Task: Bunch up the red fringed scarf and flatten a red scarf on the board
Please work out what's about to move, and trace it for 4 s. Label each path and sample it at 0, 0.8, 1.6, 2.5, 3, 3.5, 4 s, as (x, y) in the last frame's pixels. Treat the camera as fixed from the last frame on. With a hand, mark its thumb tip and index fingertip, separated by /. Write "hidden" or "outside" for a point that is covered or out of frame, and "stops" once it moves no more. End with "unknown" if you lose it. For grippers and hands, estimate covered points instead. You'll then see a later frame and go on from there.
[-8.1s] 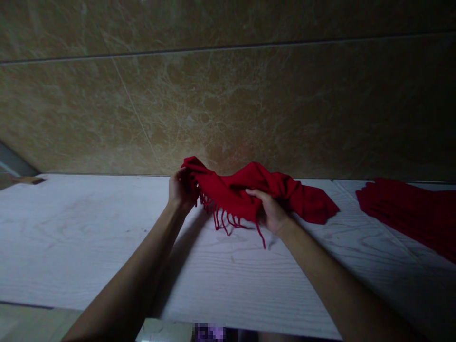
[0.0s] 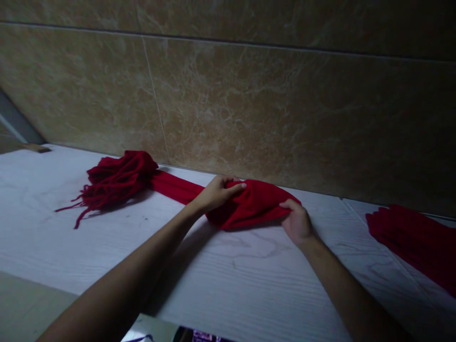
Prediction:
left hand: (247, 187)/(240, 194) (240, 180)/(233, 166) (255, 219)/(254, 195) (251, 215)/(254, 196) (252, 211)/(250, 187) (249, 199)/(249, 190) (239, 184)/(236, 178)
right hand: (277, 203)/(275, 198) (280, 201)/(270, 186) (255, 215)/(251, 199) (252, 214)/(248, 200) (263, 198)/(262, 184) (294, 184)/(276, 181) (312, 182)/(282, 191)

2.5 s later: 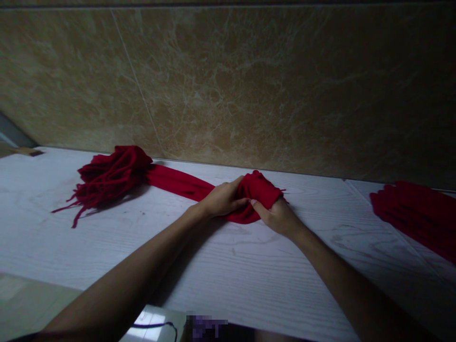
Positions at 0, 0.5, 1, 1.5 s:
red fringed scarf: (187, 185) (186, 186) (181, 185) (177, 183)
left hand: (250, 202)/(252, 182) (250, 198)/(248, 173) (247, 185)/(246, 177) (235, 170)/(231, 165)
right hand: (250, 200)/(245, 187) (259, 183)/(259, 168) (294, 166)/(274, 165) (312, 163)/(281, 175)

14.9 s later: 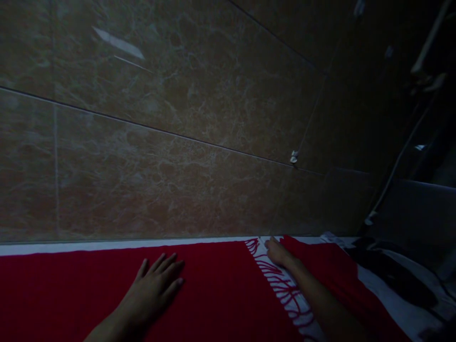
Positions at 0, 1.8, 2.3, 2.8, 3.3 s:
red fringed scarf: (121, 290) hidden hidden (178, 307) (178, 309)
left hand: (181, 280)/(184, 263) (178, 280)/(184, 265) (177, 282)/(183, 268) (173, 280)/(182, 263) (170, 283)/(184, 274)

